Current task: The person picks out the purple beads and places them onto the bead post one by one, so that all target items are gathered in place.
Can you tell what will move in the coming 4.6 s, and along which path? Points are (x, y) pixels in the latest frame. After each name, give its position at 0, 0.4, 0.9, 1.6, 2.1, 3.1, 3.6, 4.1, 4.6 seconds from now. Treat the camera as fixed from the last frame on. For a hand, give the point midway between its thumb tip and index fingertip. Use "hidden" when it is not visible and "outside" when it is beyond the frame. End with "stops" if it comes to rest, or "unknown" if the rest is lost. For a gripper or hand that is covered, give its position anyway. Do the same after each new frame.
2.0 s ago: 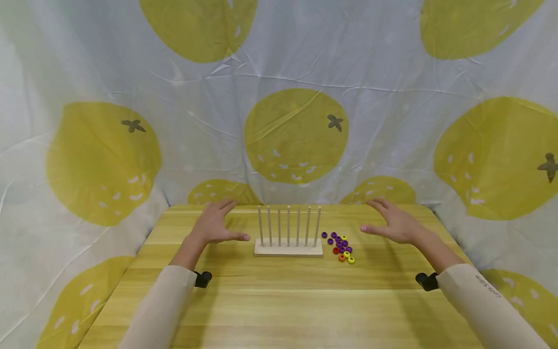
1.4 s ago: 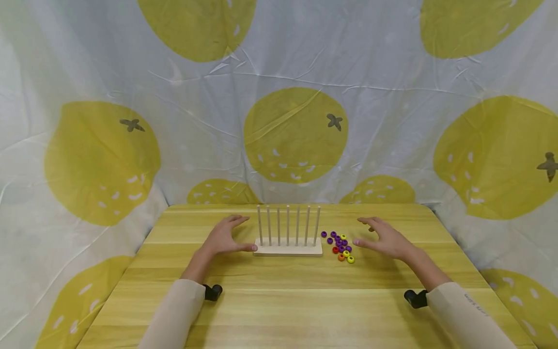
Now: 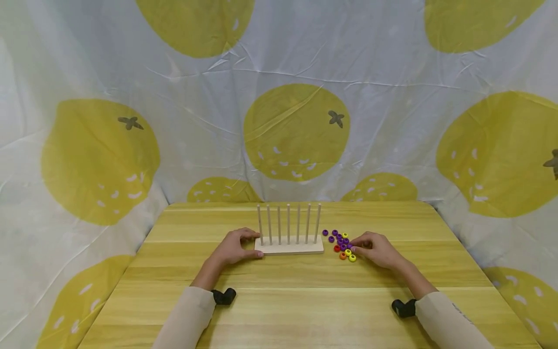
purple bead: (350, 246) (350, 246) (352, 243) (347, 224) (341, 212) (309, 197) (284, 195) (266, 199) (258, 203)
right hand: (346, 248) (345, 248) (346, 246) (343, 228) (337, 216) (304, 201) (278, 198) (260, 204) (252, 208)

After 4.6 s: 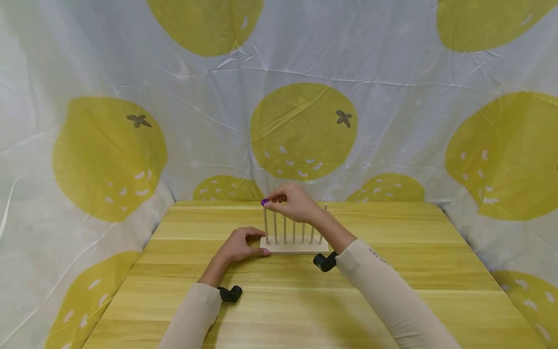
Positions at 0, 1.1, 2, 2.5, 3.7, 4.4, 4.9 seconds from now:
purple bead: (264, 202) (267, 242) stops

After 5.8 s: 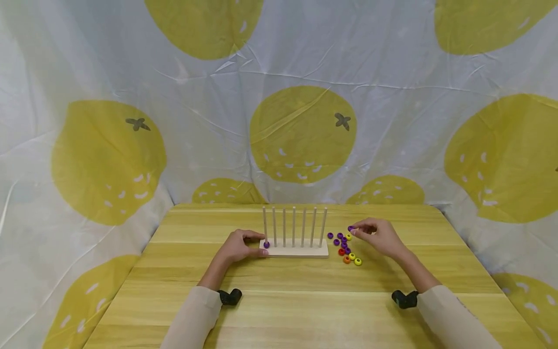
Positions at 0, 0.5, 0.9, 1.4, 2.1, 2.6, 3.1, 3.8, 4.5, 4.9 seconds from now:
purple bead: (350, 229) (346, 215) (340, 208) (326, 203) (304, 199) (289, 195) (276, 200) (264, 204) (263, 206) (266, 242)
right hand: (346, 232) (342, 220) (336, 212) (323, 207) (301, 202) (284, 199) (270, 202) (259, 208) stops

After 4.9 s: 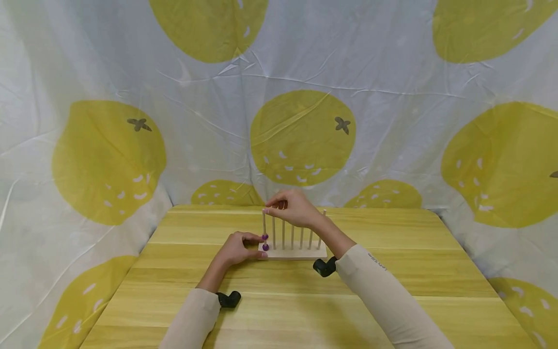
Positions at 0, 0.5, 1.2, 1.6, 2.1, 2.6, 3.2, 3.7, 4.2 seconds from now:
right hand: (258, 211) (263, 209) (293, 202) (313, 205) (334, 217) (343, 230) (345, 241) (343, 249) (341, 253)

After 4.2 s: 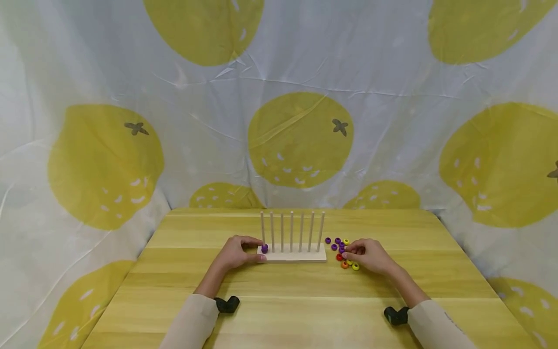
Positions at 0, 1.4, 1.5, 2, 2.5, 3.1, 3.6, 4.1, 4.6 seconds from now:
purple bead: (344, 253) (344, 253) (344, 253) (350, 243) (348, 226) (336, 208) (323, 203) (302, 201) (278, 206)
right hand: (340, 255) (340, 256) (340, 255) (344, 246) (342, 230) (330, 212) (316, 207) (296, 205) (272, 210)

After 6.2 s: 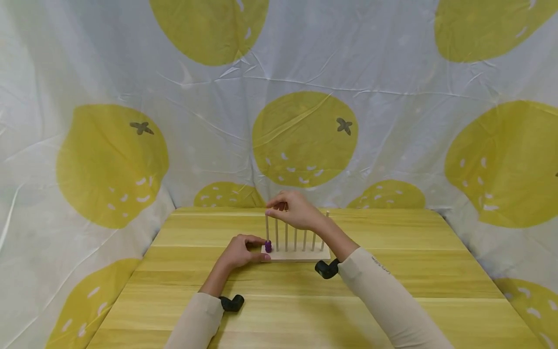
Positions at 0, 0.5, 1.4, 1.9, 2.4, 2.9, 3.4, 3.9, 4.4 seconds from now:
right hand: (260, 212) (274, 210) (327, 213) (342, 227) (345, 242) (344, 250) stops

